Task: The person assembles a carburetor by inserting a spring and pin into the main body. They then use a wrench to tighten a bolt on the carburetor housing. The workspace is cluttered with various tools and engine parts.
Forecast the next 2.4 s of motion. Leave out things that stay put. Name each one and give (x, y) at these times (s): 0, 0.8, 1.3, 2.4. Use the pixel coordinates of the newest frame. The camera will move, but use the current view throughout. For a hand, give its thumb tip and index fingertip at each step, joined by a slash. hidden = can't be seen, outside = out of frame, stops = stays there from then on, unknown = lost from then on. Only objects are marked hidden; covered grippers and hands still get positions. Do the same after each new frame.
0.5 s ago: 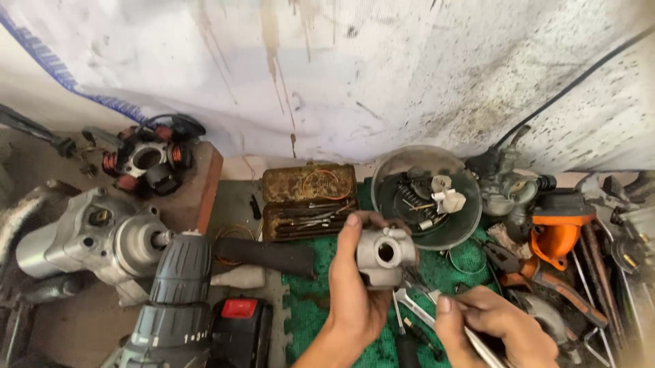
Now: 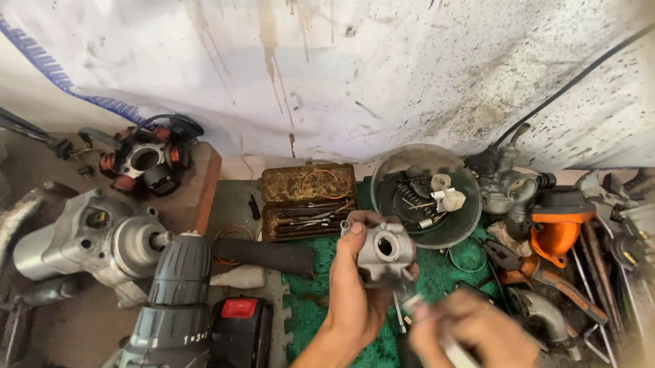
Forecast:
silver carburetor housing: (386, 252) (387, 263) (383, 256) (375, 265)
small brush with pale handle: (440, 335) (477, 318) (430, 335) (479, 322)
left hand: (357, 225)/(378, 224) (358, 228)/(382, 229) (356, 227)/(380, 228) (354, 257)/(363, 232)
right hand: (424, 298)/(445, 325) (453, 286)/(477, 320) (427, 300)/(456, 337) (455, 291)/(468, 320)

